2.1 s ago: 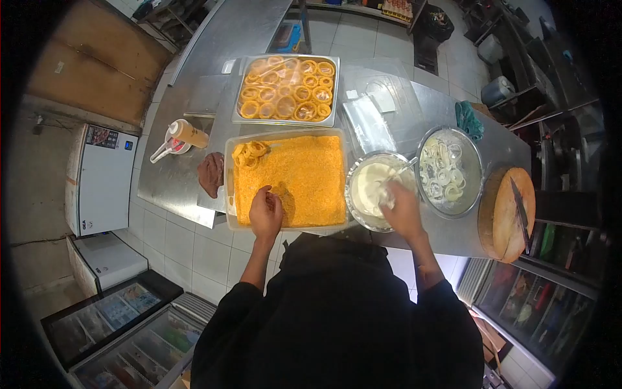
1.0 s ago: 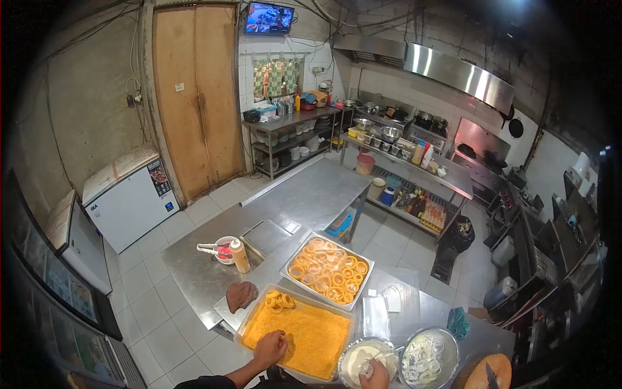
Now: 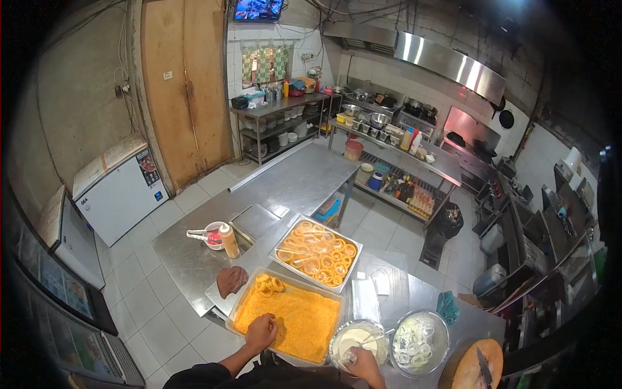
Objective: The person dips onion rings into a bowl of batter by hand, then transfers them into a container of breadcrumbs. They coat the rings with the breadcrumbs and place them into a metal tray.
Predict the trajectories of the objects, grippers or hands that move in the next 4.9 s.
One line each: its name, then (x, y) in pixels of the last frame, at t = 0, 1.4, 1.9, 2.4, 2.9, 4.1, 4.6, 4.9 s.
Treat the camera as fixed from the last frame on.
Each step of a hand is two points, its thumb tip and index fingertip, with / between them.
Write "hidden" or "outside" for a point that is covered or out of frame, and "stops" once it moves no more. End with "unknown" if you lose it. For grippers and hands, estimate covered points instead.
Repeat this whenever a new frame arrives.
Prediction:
small onion ring: (348, 358) (349, 355) (350, 359) (313, 335) (306, 325) (307, 319) hidden hidden
left hand: (276, 322)/(273, 315) (278, 321)/(274, 319) (275, 320)/(272, 318) (276, 322)/(266, 313) (298, 352)/(282, 320) (312, 320)/(309, 312) (305, 317)/(305, 313) (295, 328)/(292, 321)
right hand: (345, 358)/(351, 347) (344, 360)/(348, 348) (346, 361)/(352, 349) (316, 345)/(319, 331) (360, 351)/(366, 343) stops

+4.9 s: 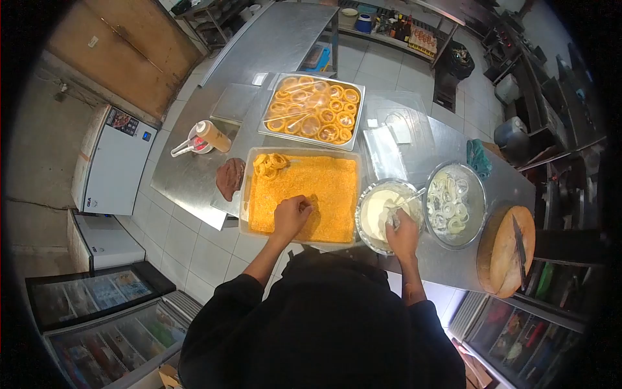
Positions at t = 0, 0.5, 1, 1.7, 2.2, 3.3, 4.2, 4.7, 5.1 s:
small onion ring: hidden hidden (328, 200) (331, 213) hidden (324, 210) (324, 208) (253, 165) (266, 161)
left hand: (312, 208)/(307, 200) (323, 199)/(318, 188) (339, 211)/(331, 196) (320, 228)/(306, 201) (327, 222)/(320, 199) (340, 226)/(328, 209) (333, 215)/(321, 210) (249, 157)/(258, 164) (280, 160)/(267, 160)

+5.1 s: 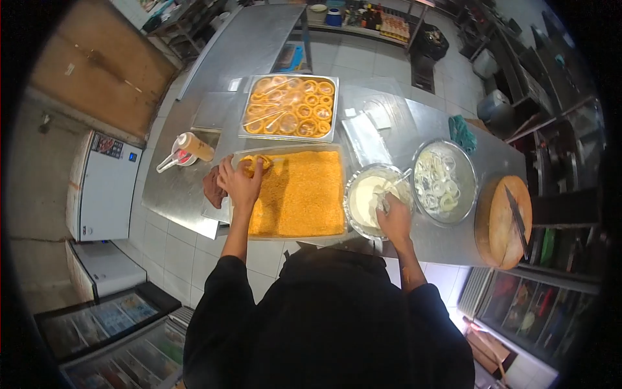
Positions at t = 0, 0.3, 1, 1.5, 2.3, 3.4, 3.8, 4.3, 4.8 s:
onion ring: hidden (379, 206) (381, 202) (377, 207) (374, 215) stops
left hand: (262, 161)/(250, 162) (286, 192)/(271, 181) (294, 211)/(281, 204) (293, 210)/(280, 202) (330, 214)/(328, 188) (312, 209)/(312, 196) (279, 215)/(271, 207) (277, 205)/(276, 202) (275, 207)/(271, 202)
right hand: (380, 206)/(386, 195) (377, 210)/(382, 198) (379, 207)/(383, 190) (377, 210)/(379, 195) (369, 217)/(373, 204) stops

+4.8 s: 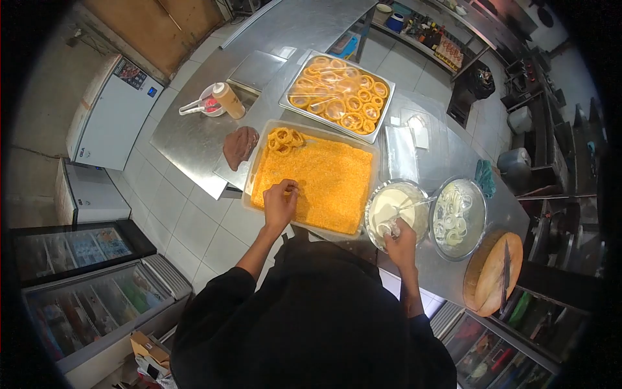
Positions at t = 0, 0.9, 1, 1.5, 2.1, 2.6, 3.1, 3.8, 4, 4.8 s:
onion ring: (388, 230) (388, 233) (388, 233) (387, 233) (388, 232) (384, 235) (392, 229) (386, 210) (334, 195) hidden
left hand: (296, 188)/(295, 182) (316, 180)/(315, 181) (316, 178)/(316, 180) (309, 167)/(316, 178) (330, 191)/(324, 190) (283, 231)/(285, 243) (301, 226)/(305, 231) (238, 203)/(235, 202) (286, 200)/(276, 191) (333, 212)/(317, 182)
right hand: (386, 231)/(393, 218) (389, 234)/(394, 226) (389, 234)/(394, 225) (387, 234)/(393, 224) (390, 233)/(396, 223) (385, 238)/(389, 226) (394, 231)/(397, 219) (382, 210)/(391, 194) (354, 215)/(359, 202) (394, 223)/(402, 212)

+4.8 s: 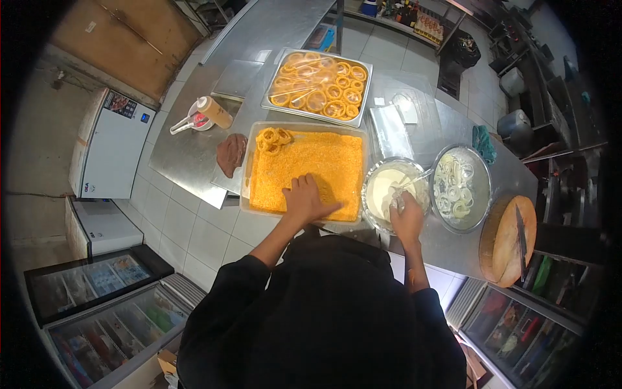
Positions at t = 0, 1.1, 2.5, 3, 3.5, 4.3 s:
left hand: (330, 202)/(309, 175) (347, 189)/(331, 161) (339, 192)/(315, 163) (325, 202)/(316, 174) (355, 193)/(342, 175) (319, 200)/(313, 178)

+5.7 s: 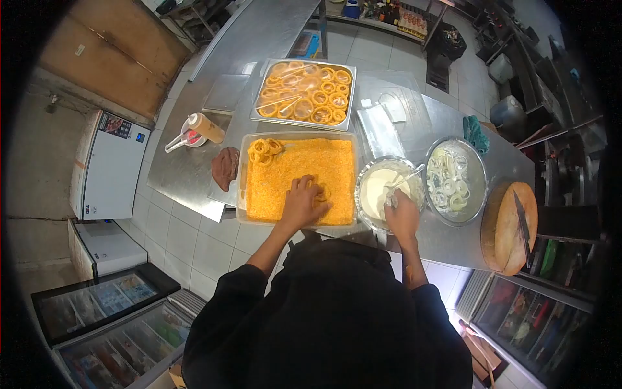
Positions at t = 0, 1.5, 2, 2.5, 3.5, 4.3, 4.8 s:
onion ring: (320, 194) (320, 194) (264, 169) stops
onion ring: hidden hidden hidden hidden (375, 195) (392, 196) (384, 207)
left hand: (326, 203)/(319, 189) (325, 191)/(322, 197) (278, 169)/(262, 165) (286, 195)/(277, 188) stops
right hand: (388, 201)/(395, 191) (387, 201)/(394, 192) (387, 203)/(394, 191) (384, 196)/(389, 181) (378, 197)/(374, 186) (387, 201)/(394, 188) (381, 211)/(384, 199)

